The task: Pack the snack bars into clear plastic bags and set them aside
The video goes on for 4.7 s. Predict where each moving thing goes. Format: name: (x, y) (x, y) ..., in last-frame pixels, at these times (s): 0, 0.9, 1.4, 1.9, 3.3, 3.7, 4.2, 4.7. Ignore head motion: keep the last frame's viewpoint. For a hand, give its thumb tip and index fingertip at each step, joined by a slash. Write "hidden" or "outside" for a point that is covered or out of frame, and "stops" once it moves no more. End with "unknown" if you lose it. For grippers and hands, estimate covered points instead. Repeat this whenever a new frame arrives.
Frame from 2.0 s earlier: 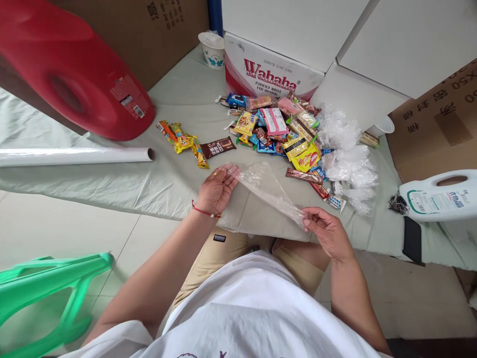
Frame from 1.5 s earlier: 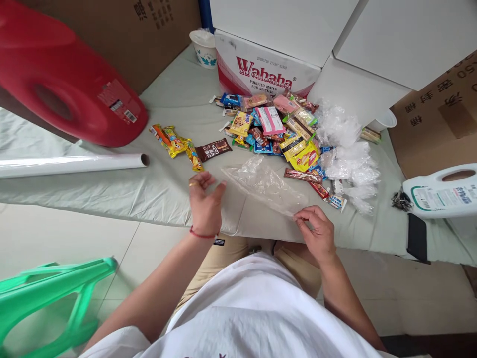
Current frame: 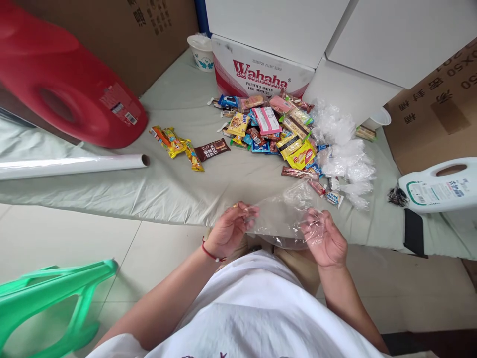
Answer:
clear plastic wrap sheet: (283, 214) (271, 225) (265, 219) (269, 214) (264, 201) (268, 204) (263, 202) (252, 205)
left hand: (250, 211)/(245, 214) (243, 235)/(239, 236) (254, 193)/(252, 196) (265, 209)/(264, 188) (235, 185)/(238, 190) (238, 208)/(250, 206) (229, 198)/(233, 189) (228, 219)/(230, 203)
right hand: (324, 218)/(321, 223) (283, 197)/(287, 205) (265, 195)/(270, 202) (265, 188)/(270, 196) (269, 183)/(261, 180) (256, 172)/(263, 177) (244, 160)/(254, 163) (249, 167)/(247, 170)

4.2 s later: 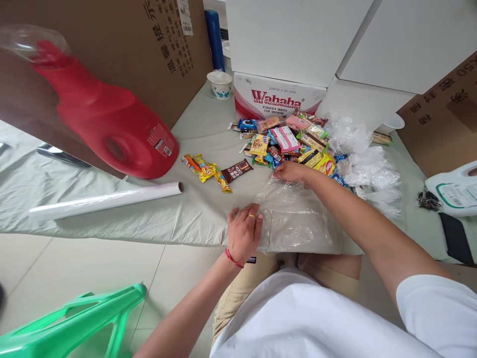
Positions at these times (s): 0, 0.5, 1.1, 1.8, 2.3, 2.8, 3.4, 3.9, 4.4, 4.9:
clear plastic wrap sheet: (292, 217) (283, 221) (282, 211) (288, 224) stops
yellow snack packet with red logo: (323, 166) (323, 166) (323, 166) (315, 169) (313, 167) (281, 207) (265, 215) stops
pink and white snack packet: (285, 139) (285, 139) (285, 139) (285, 139) (285, 139) (285, 139) (286, 155) (274, 205) (273, 210) (280, 210)
left hand: (260, 216)/(262, 207) (261, 237)/(261, 220) (267, 193)/(264, 183) (265, 202)/(265, 188) (264, 200)/(265, 186) (262, 198)/(264, 186) (259, 198)/(262, 185) stops
right hand: (268, 177)/(278, 179) (277, 185)/(274, 187) (283, 221)/(279, 207) (323, 173)/(311, 164) (310, 185)/(310, 160) (276, 197)/(278, 181) (288, 171)/(291, 147) (276, 219)/(272, 194) (273, 224)/(270, 197) (313, 177)/(308, 171)

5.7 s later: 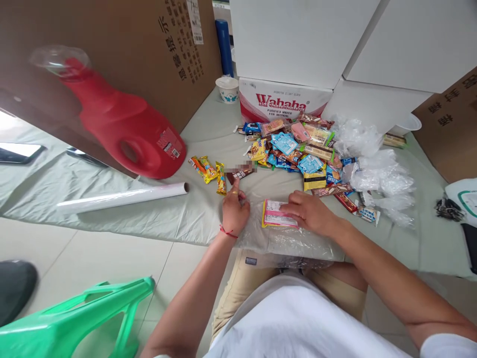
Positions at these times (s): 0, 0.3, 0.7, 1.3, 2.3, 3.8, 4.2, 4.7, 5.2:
clear plastic wrap sheet: (277, 229) (272, 230) (281, 232) (278, 227) (268, 215) (294, 220) (280, 214) (282, 214) (317, 228)
yellow snack packet with red logo: (264, 217) (264, 217) hidden hidden hidden hidden hidden hidden (317, 227)
left hand: (245, 203)/(247, 186) (228, 207)/(235, 208) (275, 232)/(289, 227) (271, 229)/(285, 230) (236, 208)/(234, 201) (285, 226)/(284, 211) (284, 230)/(283, 230) (279, 217)/(277, 206) (323, 256)/(344, 247)
right hand: (285, 212)/(279, 212) (291, 234)/(280, 230) (291, 237)/(281, 232) (297, 243)/(288, 243) (292, 206)/(288, 200) (309, 226)/(311, 220) (286, 206)/(286, 210) (291, 209)/(286, 213) (343, 234)/(330, 241)

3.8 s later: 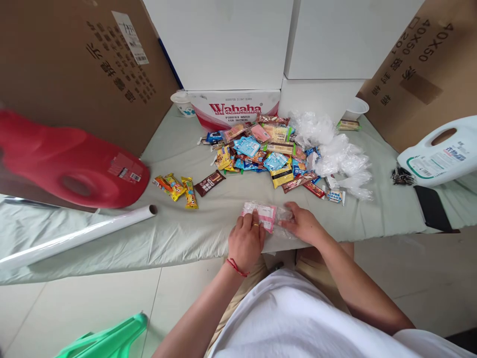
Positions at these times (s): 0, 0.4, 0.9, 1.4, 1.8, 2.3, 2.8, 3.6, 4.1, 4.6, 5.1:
clear plastic wrap sheet: (267, 218) (251, 214) (253, 214) (285, 221) (354, 187) (349, 146) (346, 117) (353, 128) stops
yellow snack packet with red logo: hidden hidden hidden (284, 220) (354, 189) (350, 148) (346, 119) (354, 129) stops
pink and white snack packet: (261, 216) (251, 212) (253, 213) hidden hidden hidden hidden hidden hidden hidden hidden
clear plastic wrap sheet: hidden hidden hidden hidden hidden hidden hidden (306, 131) (274, 205) (263, 222) (249, 216)
left hand: (260, 225)/(257, 211) (260, 230)/(261, 230) (253, 217)/(250, 208) (297, 245)/(313, 232) (263, 231)/(270, 218) (237, 222)/(237, 216) (236, 223)/(237, 218) (234, 223)/(234, 237) (256, 232)/(245, 220) (246, 215)/(249, 222) (231, 209)/(234, 219)
right hand: (283, 220)/(285, 213) (257, 206)/(258, 210) (262, 208)/(258, 213) (306, 221)/(300, 229) (369, 190)/(368, 187) unknown

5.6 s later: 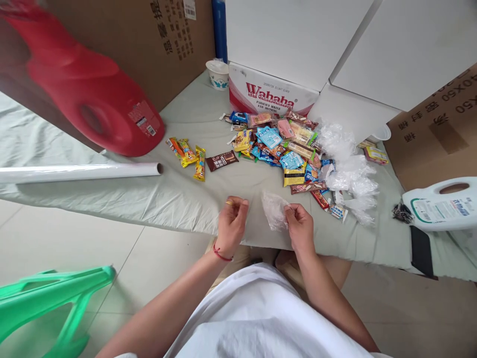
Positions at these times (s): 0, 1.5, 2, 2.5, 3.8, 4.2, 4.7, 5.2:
clear plastic wrap sheet: (274, 210) (252, 218) (268, 207) (293, 208) (289, 214) (282, 225) (263, 236) (264, 208)
right hand: (285, 205)/(284, 211) (262, 226)/(258, 217) (280, 207)/(281, 210) (292, 207)/(294, 211) (294, 207)/(297, 212) (305, 209)/(309, 212) (308, 222)/(309, 224) (297, 189)/(302, 193)

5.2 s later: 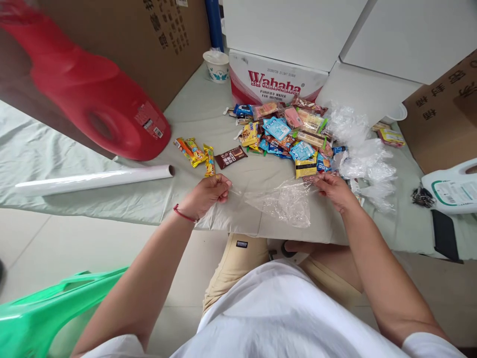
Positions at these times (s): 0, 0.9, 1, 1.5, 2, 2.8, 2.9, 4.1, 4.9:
yellow snack packet with black stripe: (306, 167) (306, 167) (306, 167) (306, 167) (306, 167) (306, 167) (306, 167) (250, 124) (274, 152)
yellow cartoon snack packet: (249, 134) (249, 134) (249, 134) (249, 134) (249, 134) (249, 134) (249, 134) (246, 136) (263, 146)
left hand: (236, 183)/(228, 184) (269, 214)/(277, 215) (264, 226)/(273, 230) (238, 243)/(250, 247) (244, 228)/(247, 233) (238, 225)/(247, 228) (254, 212)/(261, 206) (254, 199)/(257, 186) (255, 197)/(259, 185)
right hand: (312, 180)/(316, 184) (317, 184)/(321, 189) (316, 185)/(321, 190) (320, 187)/(323, 189) (302, 232)/(288, 225) (257, 222)/(247, 211) (254, 226)/(245, 218) (244, 125)/(255, 123) (266, 150)/(265, 154)

